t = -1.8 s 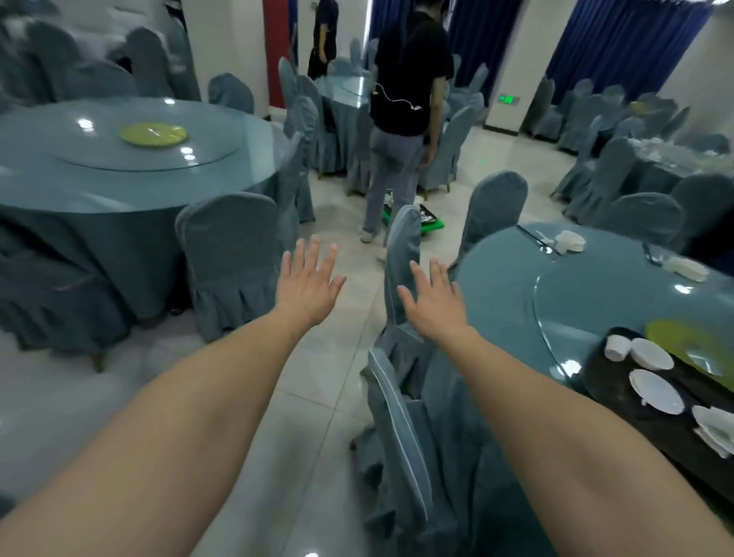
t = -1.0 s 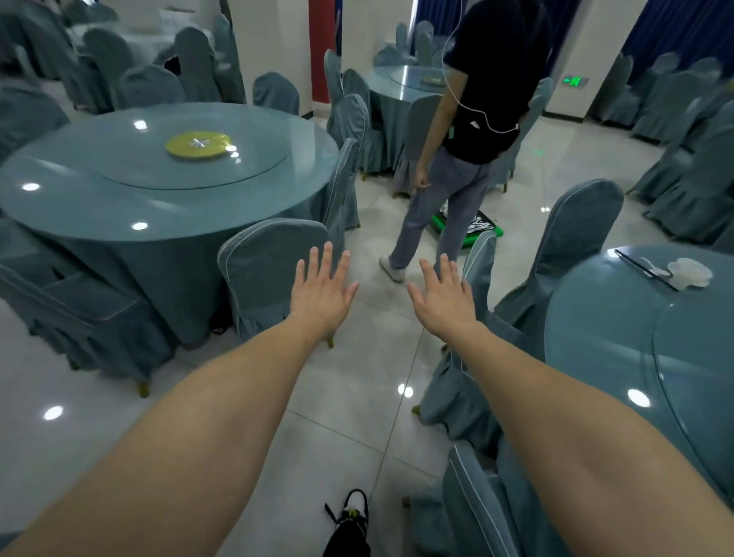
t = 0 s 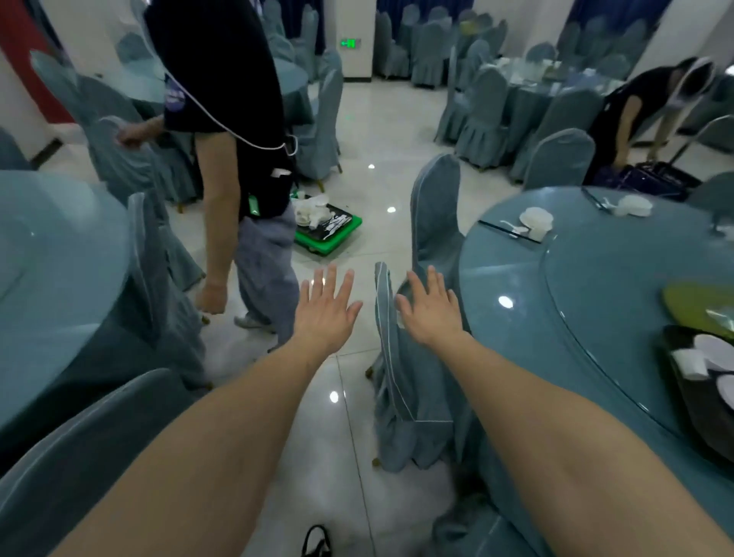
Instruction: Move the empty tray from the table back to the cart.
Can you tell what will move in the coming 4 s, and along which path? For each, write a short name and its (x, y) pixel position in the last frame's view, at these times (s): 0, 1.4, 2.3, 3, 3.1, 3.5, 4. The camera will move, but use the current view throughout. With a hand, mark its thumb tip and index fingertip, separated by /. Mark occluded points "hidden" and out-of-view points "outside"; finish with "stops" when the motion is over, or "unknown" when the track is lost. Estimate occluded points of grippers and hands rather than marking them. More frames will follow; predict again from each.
glass turntable with yellow center: (671, 316) (671, 316) (671, 316) outside outside outside outside
left hand: (358, 298)/(347, 269) (601, 318)/(604, 296) (640, 364)/(642, 359) (622, 378)/(627, 374) (619, 375)/(624, 371) (608, 356)/(612, 352) (590, 333)/(592, 329)
right hand: (403, 293)/(413, 270) (679, 389)/(706, 390) (668, 413)/(690, 421) (680, 445)/(703, 454) (679, 448)/(701, 457) (684, 448)/(706, 453) (676, 442)/(699, 446)

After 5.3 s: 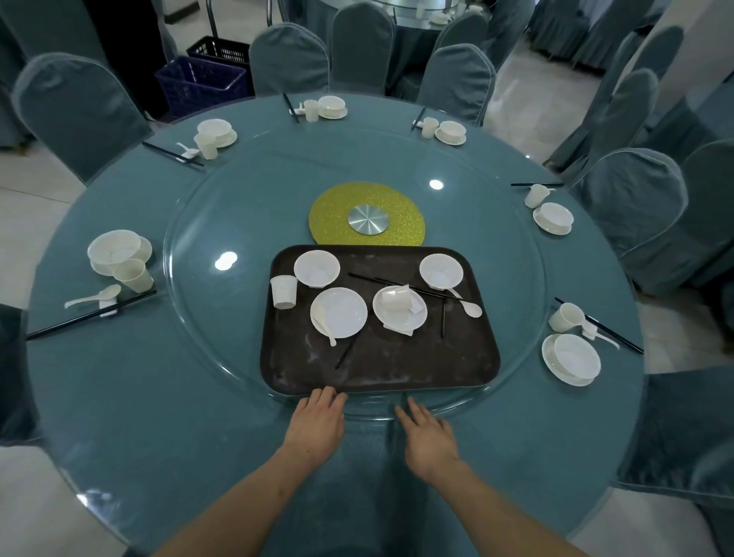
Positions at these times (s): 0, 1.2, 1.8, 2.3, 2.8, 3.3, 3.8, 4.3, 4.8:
white plate: (338, 312) (338, 312) (334, 311) (337, 316) (366, 346) (418, 414) (430, 462) (425, 468) (425, 462)
left hand: (339, 422)/(340, 404) (295, 328)/(289, 327) (308, 310)/(305, 311) (302, 315)/(308, 315) (325, 347)/(331, 349) (379, 420)/(384, 418) (390, 465)/(395, 464) (383, 484)/(401, 472) (385, 481)/(405, 470)
right hand: (418, 445)/(402, 401) (365, 342)/(361, 339) (358, 324)/(353, 330) (363, 330)/(360, 335) (394, 366)/(392, 370) (450, 441)/(446, 444) (461, 493)/(457, 497) (456, 495)/(453, 500) (454, 487)/(452, 494)

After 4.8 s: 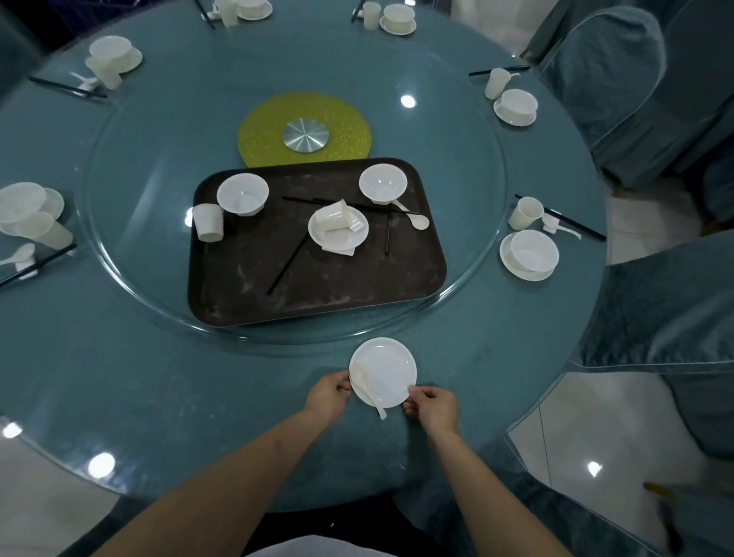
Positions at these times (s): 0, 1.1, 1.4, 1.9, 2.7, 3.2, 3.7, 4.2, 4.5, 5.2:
white rectangular chopstick rest: (337, 250) (337, 250) (337, 250) (337, 250) (338, 269) (340, 278) (346, 293) (388, 322) (432, 349) (443, 352)
left hand: (342, 394)/(360, 382) (290, 299)/(294, 292) (295, 277)/(298, 272) (298, 225)/(304, 230) (317, 258)/(322, 265) (325, 281)/(324, 276) (327, 297)/(328, 290) (371, 325)/(371, 318) (368, 349)/(377, 347) (320, 391)/(324, 372)
right hand: (411, 390)/(408, 397) (366, 282)/(362, 289) (361, 266)/(355, 266) (363, 249)/(367, 242) (356, 266)/(358, 262) (358, 273)/(356, 267) (361, 292)/(362, 289) (397, 323)/(403, 321) (444, 353)/(451, 351) (451, 353)/(458, 353)

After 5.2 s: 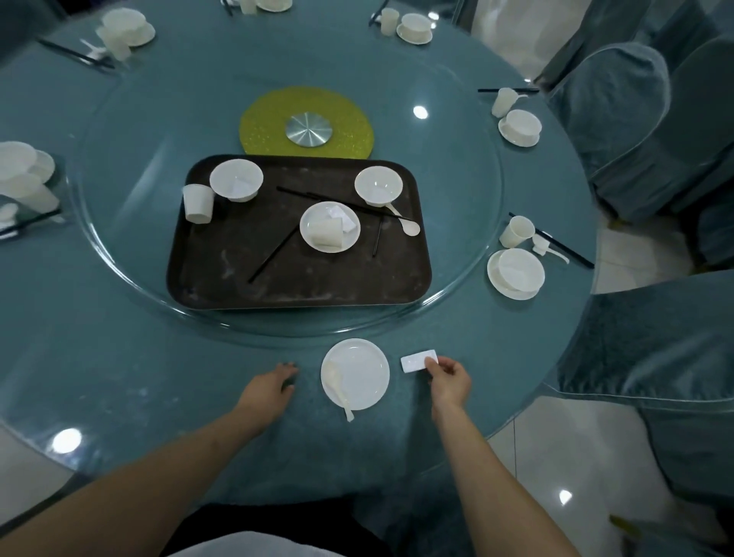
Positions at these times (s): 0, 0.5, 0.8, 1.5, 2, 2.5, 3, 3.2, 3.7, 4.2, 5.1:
white soup spoon: (338, 390) (338, 390) (338, 390) (338, 390) (333, 381) (358, 367) (418, 365) (416, 362) (417, 362) (404, 359) (404, 359)
left hand: (289, 385)/(296, 367) (286, 388)/(295, 365) (285, 390)/(296, 367) (283, 389)/(294, 366) (286, 389)/(295, 367) (285, 390)/(294, 367) (286, 392)/(296, 368) (286, 391)/(296, 367) (285, 391)/(296, 368) (283, 375)/(292, 360) (259, 267)/(257, 262)
right hand: (427, 362)/(433, 363) (432, 362)/(435, 364) (431, 365)/(435, 367) (368, 390)/(365, 393) (340, 395)/(346, 403) (364, 388)/(366, 394) (424, 385)/(422, 392) (424, 383)/(424, 394) (421, 384)/(423, 392) (417, 357)/(422, 360) (345, 260)/(350, 257)

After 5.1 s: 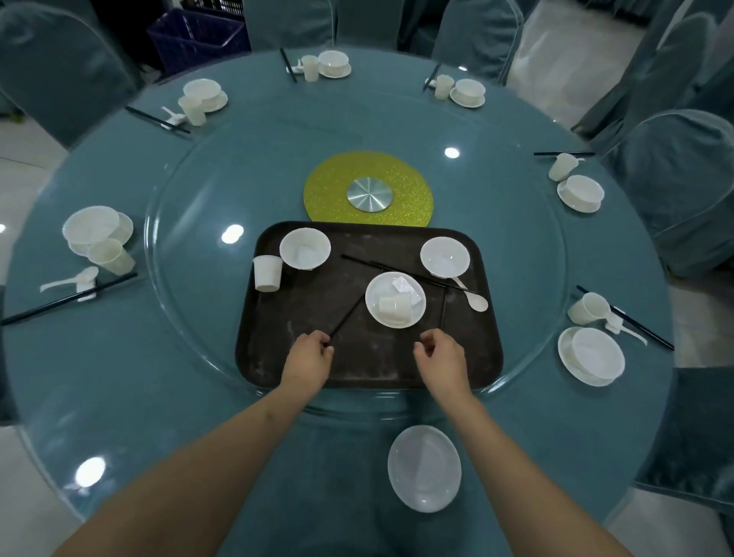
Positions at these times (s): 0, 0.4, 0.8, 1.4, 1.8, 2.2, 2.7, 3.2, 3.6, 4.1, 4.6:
small white cup: (395, 307) (395, 305) (397, 303) (463, 360) (479, 415) (472, 422) stops
left hand: (328, 345)/(325, 339) (320, 343)/(316, 337) (320, 344)/(318, 336) (357, 371)/(359, 359) (356, 374)/(358, 363) (355, 374)/(358, 366) (356, 375)/(359, 371) (351, 365)/(353, 356) (327, 340)/(322, 335) (327, 338)/(324, 335) (325, 344)/(321, 349)
right hand: (419, 344)/(422, 340) (410, 310)/(413, 313) (406, 308)/(407, 316) (470, 368)/(479, 366) (477, 423)/(490, 409) (460, 431)/(481, 406) (454, 435)/(478, 408) (466, 392)/(477, 379) (450, 329)/(452, 326) (438, 315)/(442, 316) (435, 339)/(437, 339)

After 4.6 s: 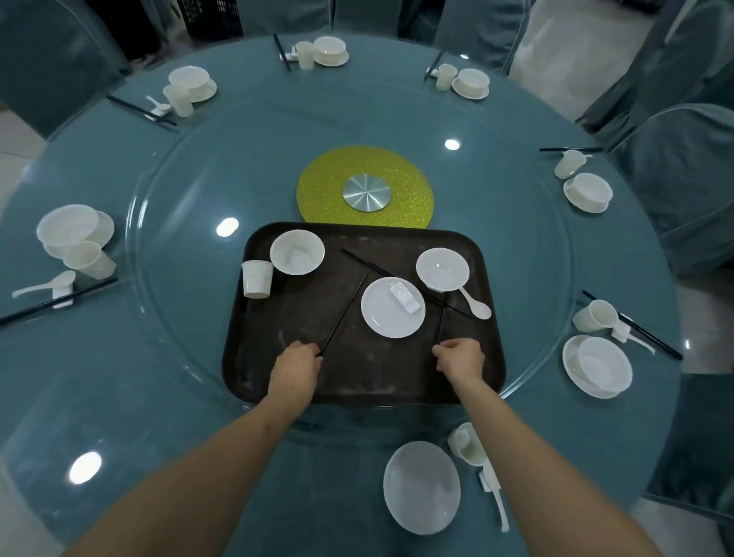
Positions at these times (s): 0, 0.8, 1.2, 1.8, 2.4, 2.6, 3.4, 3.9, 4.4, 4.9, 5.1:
black chopstick: (342, 318) (345, 370) (366, 372) (374, 365) (382, 371) (387, 377) (420, 384) (501, 429) (519, 479) (508, 482) (511, 482)
black chopstick: (442, 322) (442, 382) (427, 365) (383, 368) (386, 382) (391, 389) (427, 397) (512, 441) (530, 489) (519, 490) (521, 490)
left hand: (317, 356)/(313, 360) (340, 421)/(338, 421) (365, 450)/(363, 444) (363, 458)/(368, 447) (365, 474)/(369, 458) (370, 484)/(378, 472) (403, 487)/(408, 480) (362, 468)/(363, 463) (352, 496)/(350, 483) (350, 500)/(348, 458) (347, 498)/(349, 460)
right hand: (434, 350)/(436, 350) (431, 435)/(427, 437) (407, 439)/(408, 440) (371, 454)/(369, 446) (374, 440)/(374, 438) (379, 432)/(380, 429) (417, 428)/(418, 425) (512, 469)/(511, 473) (532, 515)/(537, 522) (521, 512)/(523, 515) (522, 511)/(528, 517)

